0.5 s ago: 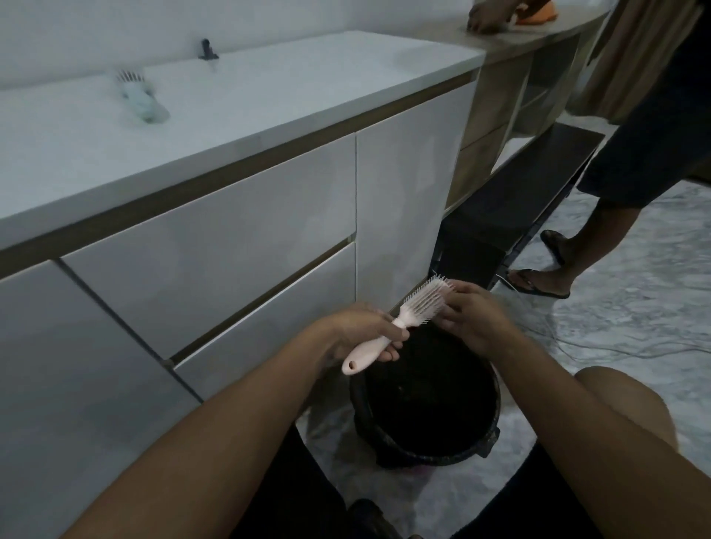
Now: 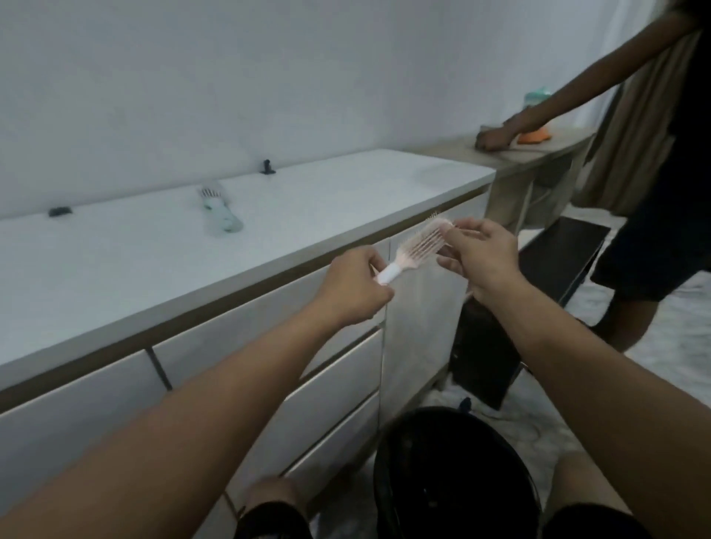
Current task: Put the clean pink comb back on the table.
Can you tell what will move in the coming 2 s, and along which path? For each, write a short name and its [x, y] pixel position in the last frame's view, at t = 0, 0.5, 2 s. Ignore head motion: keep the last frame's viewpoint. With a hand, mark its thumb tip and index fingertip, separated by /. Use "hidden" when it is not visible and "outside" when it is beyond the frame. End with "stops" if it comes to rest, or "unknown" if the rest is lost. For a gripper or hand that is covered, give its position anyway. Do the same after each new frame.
pink hairbrush: [409, 255] [254, 173] [139, 205]
left hand: [389, 290]/[386, 274] [239, 204]/[233, 195] [146, 208]/[122, 223]
right hand: [444, 228]/[449, 227] [260, 146]/[276, 120] [193, 198]/[170, 182]

